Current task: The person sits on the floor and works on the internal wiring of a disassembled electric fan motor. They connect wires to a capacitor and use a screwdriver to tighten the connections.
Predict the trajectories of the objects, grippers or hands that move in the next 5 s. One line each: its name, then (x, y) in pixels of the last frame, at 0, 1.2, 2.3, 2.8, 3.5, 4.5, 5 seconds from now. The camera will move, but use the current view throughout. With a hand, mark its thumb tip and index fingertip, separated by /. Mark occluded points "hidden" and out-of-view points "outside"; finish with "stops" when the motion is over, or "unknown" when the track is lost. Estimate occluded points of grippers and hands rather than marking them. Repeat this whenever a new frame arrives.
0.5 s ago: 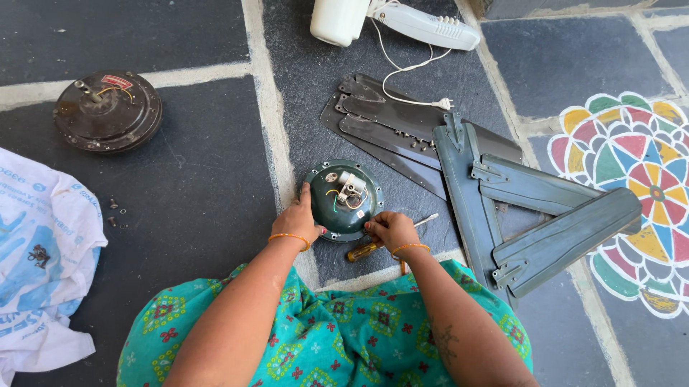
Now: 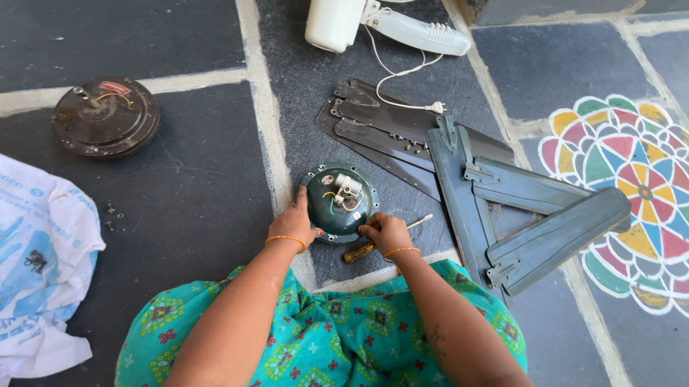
yellow-handled screwdriver: (370, 247) (382, 242) (397, 216) (425, 205) (406, 213) (401, 210) (403, 208)
left hand: (320, 233)/(300, 185) (318, 233)/(298, 184) (319, 233)/(300, 184) (327, 233)/(302, 189) (359, 244)/(355, 232) (364, 249)/(360, 234) (364, 249)/(360, 234)
right hand: (360, 230)/(367, 229) (383, 231)/(397, 232) (393, 226)/(397, 211) (414, 204)/(428, 194) (397, 215)/(407, 202) (393, 215)/(410, 181) (402, 210)/(420, 172)

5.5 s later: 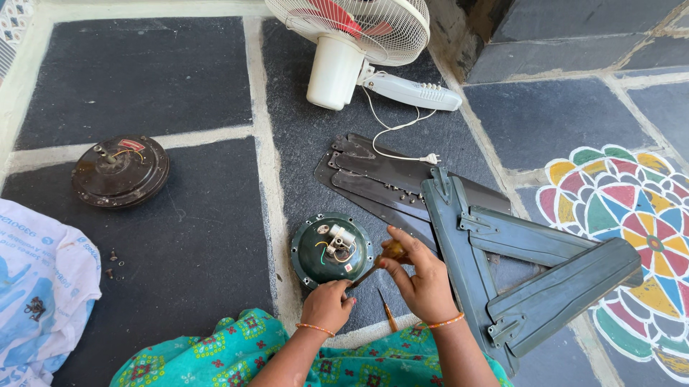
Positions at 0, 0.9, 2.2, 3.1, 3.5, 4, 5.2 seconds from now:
yellow-handled screwdriver: (381, 261) (373, 265) (372, 270) (379, 270) stops
right hand: (384, 262)/(390, 228) (384, 266)/(387, 242) (383, 270)/(384, 245) (385, 269)/(392, 249) (380, 275)/(385, 260) (373, 268)/(378, 257) (378, 265)/(390, 250)

